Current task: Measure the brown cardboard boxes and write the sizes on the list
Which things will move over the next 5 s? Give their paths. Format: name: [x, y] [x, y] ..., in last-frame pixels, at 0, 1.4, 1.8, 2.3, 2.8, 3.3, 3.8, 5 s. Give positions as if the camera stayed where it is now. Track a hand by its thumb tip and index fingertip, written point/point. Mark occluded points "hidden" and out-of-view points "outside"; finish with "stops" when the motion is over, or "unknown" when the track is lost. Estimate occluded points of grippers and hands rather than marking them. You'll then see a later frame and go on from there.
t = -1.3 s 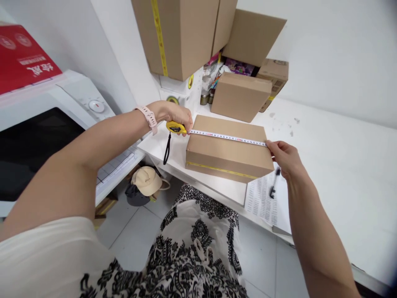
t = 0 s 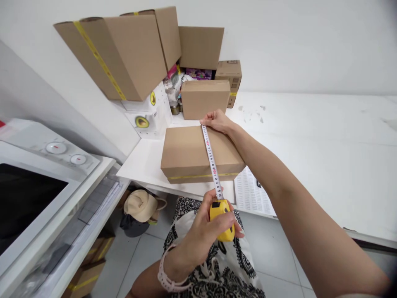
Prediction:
yellow tape measure: [223, 220] [213, 198] [213, 197] [212, 197] [204, 199] [142, 197] [143, 178] [202, 172]
brown cardboard box with yellow tape stripe: [200, 154] [200, 154] [200, 154] [200, 154] [200, 154] [200, 154] [205, 160] [206, 146]
left hand: [235, 212]/[229, 195] [223, 185]/[212, 166] [223, 186]/[212, 167] [221, 185]/[212, 167] [212, 196]/[207, 182] [145, 189]/[135, 186] [145, 172]/[142, 166] [209, 153]/[210, 161]
right hand: [197, 123]/[205, 124] [200, 123]/[205, 125] [199, 124]/[205, 125] [199, 124]/[205, 125] [205, 88]/[218, 91] [264, 152]/[253, 149] [248, 178]/[249, 157] [212, 112]/[206, 113]

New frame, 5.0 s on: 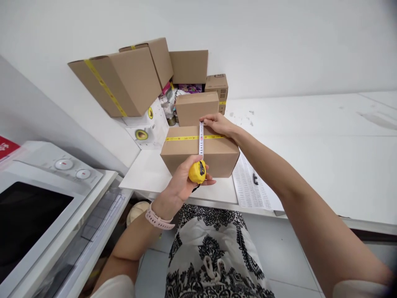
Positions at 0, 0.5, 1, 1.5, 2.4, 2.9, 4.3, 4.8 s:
yellow tape measure: [198, 172] [199, 181] [201, 184] [200, 182] [244, 200] [246, 178] [239, 167] [239, 167]
black and white pen: [255, 176] [255, 176] [255, 176] [255, 176] [255, 176] [274, 155] [293, 150] [292, 151]
left hand: [202, 155]/[204, 162] [204, 165]/[205, 172] [208, 170]/[204, 171] [210, 170]/[203, 170] [247, 208]/[252, 185] [248, 184]/[253, 177] [269, 179]/[265, 166] [269, 180]/[264, 167]

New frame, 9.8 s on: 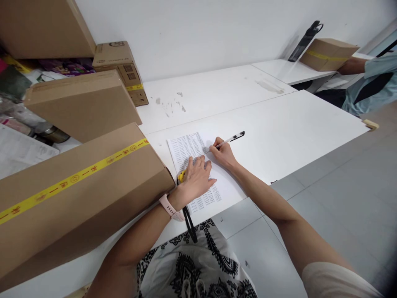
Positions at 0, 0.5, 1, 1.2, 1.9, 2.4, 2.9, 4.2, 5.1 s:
yellow tape measure: [182, 176] [182, 176] [182, 176] [182, 176] [191, 173] [189, 231] [150, 293] outside outside
brown cardboard box with yellow tape stripe: [78, 204] [78, 204] [78, 204] [78, 204] [78, 204] [78, 204] [78, 204] [86, 240] [109, 246]
black and white pen: [228, 141] [227, 141] [228, 140] [231, 141] [216, 158] stops
left hand: [215, 178]/[208, 162] [215, 178]/[208, 162] [215, 178]/[208, 162] [215, 178]/[209, 162] [198, 183]/[195, 172] [203, 257]/[178, 208] outside/[141, 263] outside outside
right hand: [211, 148]/[216, 149] [211, 148]/[216, 149] [211, 148]/[216, 150] [211, 145]/[216, 147] [219, 145]/[209, 141] [210, 185]/[206, 186] outside/[170, 273] [162, 177]/[172, 178] [165, 172]/[167, 166]

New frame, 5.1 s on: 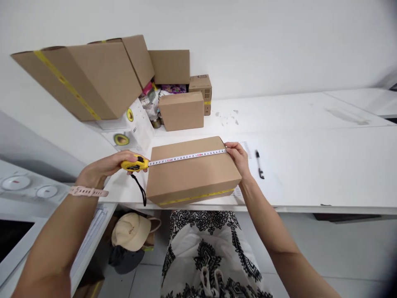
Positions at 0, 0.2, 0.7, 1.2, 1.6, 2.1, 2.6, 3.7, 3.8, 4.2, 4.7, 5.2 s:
yellow tape measure: [135, 164] [138, 164] [137, 165] [138, 164] [138, 164] [137, 165] [134, 175] [223, 253] [223, 247] [219, 235] [218, 233] [214, 233]
left hand: [140, 160]/[147, 166] [140, 162]/[148, 169] [139, 162]/[146, 170] [140, 161]/[146, 170] [140, 162]/[147, 169] [141, 163]/[146, 170] [133, 187]/[150, 174] [221, 235]/[215, 197] [219, 230]/[213, 194] [216, 216]/[210, 189] [217, 215]/[209, 190] [213, 215]/[207, 189]
right hand: [227, 149]/[227, 147] [227, 149]/[228, 148] [226, 150]/[229, 149] [226, 150]/[229, 150] [226, 150]/[228, 151] [224, 150]/[230, 155] [245, 126]/[249, 127] [191, 144]/[196, 141] [193, 143]/[197, 140] [192, 144]/[196, 141] stops

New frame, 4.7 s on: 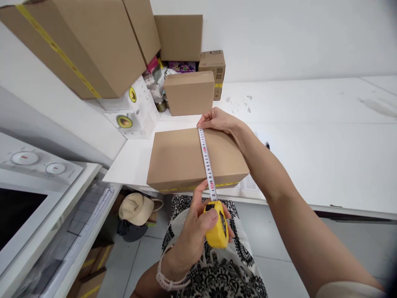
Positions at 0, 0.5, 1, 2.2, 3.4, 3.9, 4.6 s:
yellow tape measure: [216, 224] [212, 224] [209, 220] [118, 192] [194, 168] [196, 176] [196, 179]
brown cardboard box with yellow tape stripe: [196, 161] [196, 161] [196, 161] [191, 163] [195, 142] stops
left hand: [217, 208]/[211, 180] [213, 208]/[209, 180] [208, 205]/[210, 185] [109, 189]/[119, 173] [195, 148]/[198, 153] [197, 155]/[201, 163] [195, 160]/[199, 152]
right hand: [194, 129]/[200, 128] [194, 128]/[200, 127] [195, 127]/[201, 126] [242, 178]/[242, 154] [202, 110]/[196, 109] [197, 111]/[197, 116] [200, 105]/[199, 115]

